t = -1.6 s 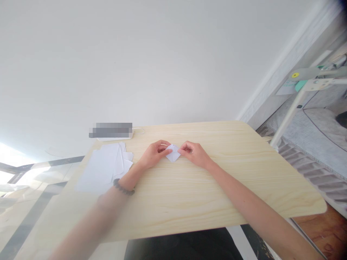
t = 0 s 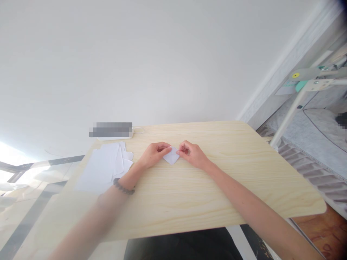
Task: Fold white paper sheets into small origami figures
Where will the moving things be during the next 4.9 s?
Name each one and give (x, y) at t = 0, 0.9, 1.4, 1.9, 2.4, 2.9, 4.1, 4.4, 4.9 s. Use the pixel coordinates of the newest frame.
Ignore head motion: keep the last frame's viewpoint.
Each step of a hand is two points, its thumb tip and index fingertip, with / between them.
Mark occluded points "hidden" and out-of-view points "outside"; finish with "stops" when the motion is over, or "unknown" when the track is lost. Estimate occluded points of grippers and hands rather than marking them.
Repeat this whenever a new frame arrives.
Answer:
right hand: (179, 153)/(181, 152) (178, 154)/(180, 158) (179, 153)/(178, 158) (179, 153)/(178, 158) (178, 154)/(177, 158) (178, 155)/(179, 160) stops

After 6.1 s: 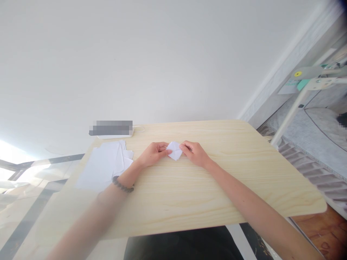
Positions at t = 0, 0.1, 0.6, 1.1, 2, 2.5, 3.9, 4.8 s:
small folded white origami paper: (175, 150) (175, 150) (174, 151) (173, 150) (171, 154) (170, 157) (173, 152) (171, 155)
left hand: (172, 151)/(175, 148) (172, 151)/(175, 148) (172, 151)/(173, 151) (172, 151)/(174, 151) (173, 151)/(171, 156) stops
right hand: (181, 147)/(184, 153) (181, 147)/(184, 153) (181, 149)/(185, 156) (181, 147)/(185, 154) (178, 153)/(184, 159) (178, 155)/(186, 160) (180, 149)/(186, 156) (179, 152)/(183, 159)

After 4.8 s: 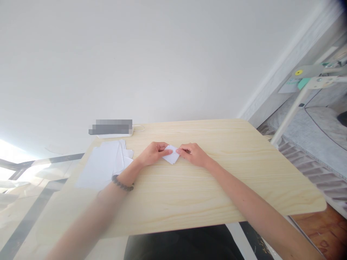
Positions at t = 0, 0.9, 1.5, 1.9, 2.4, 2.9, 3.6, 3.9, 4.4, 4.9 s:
left hand: (172, 152)/(172, 154) (171, 149)/(173, 151) (171, 149)/(173, 153) (171, 150)/(173, 153) (172, 151)/(172, 153) (171, 149)/(172, 150) (171, 148)/(172, 148) (171, 148)/(172, 148) (171, 150)/(172, 146) (172, 148)/(171, 150)

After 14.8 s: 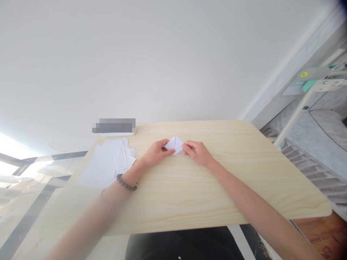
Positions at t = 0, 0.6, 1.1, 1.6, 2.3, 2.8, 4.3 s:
left hand: (175, 151)/(174, 148) (173, 151)/(174, 148) (174, 152)/(174, 148) (175, 150)/(174, 148) (176, 153)/(175, 149) (172, 143)/(174, 148) (174, 149)/(173, 152)
right hand: (184, 146)/(186, 153) (184, 146)/(185, 153) (183, 146)/(185, 153) (181, 153)/(184, 155) (182, 150)/(184, 156) (184, 147)/(182, 144) (184, 148)/(183, 151)

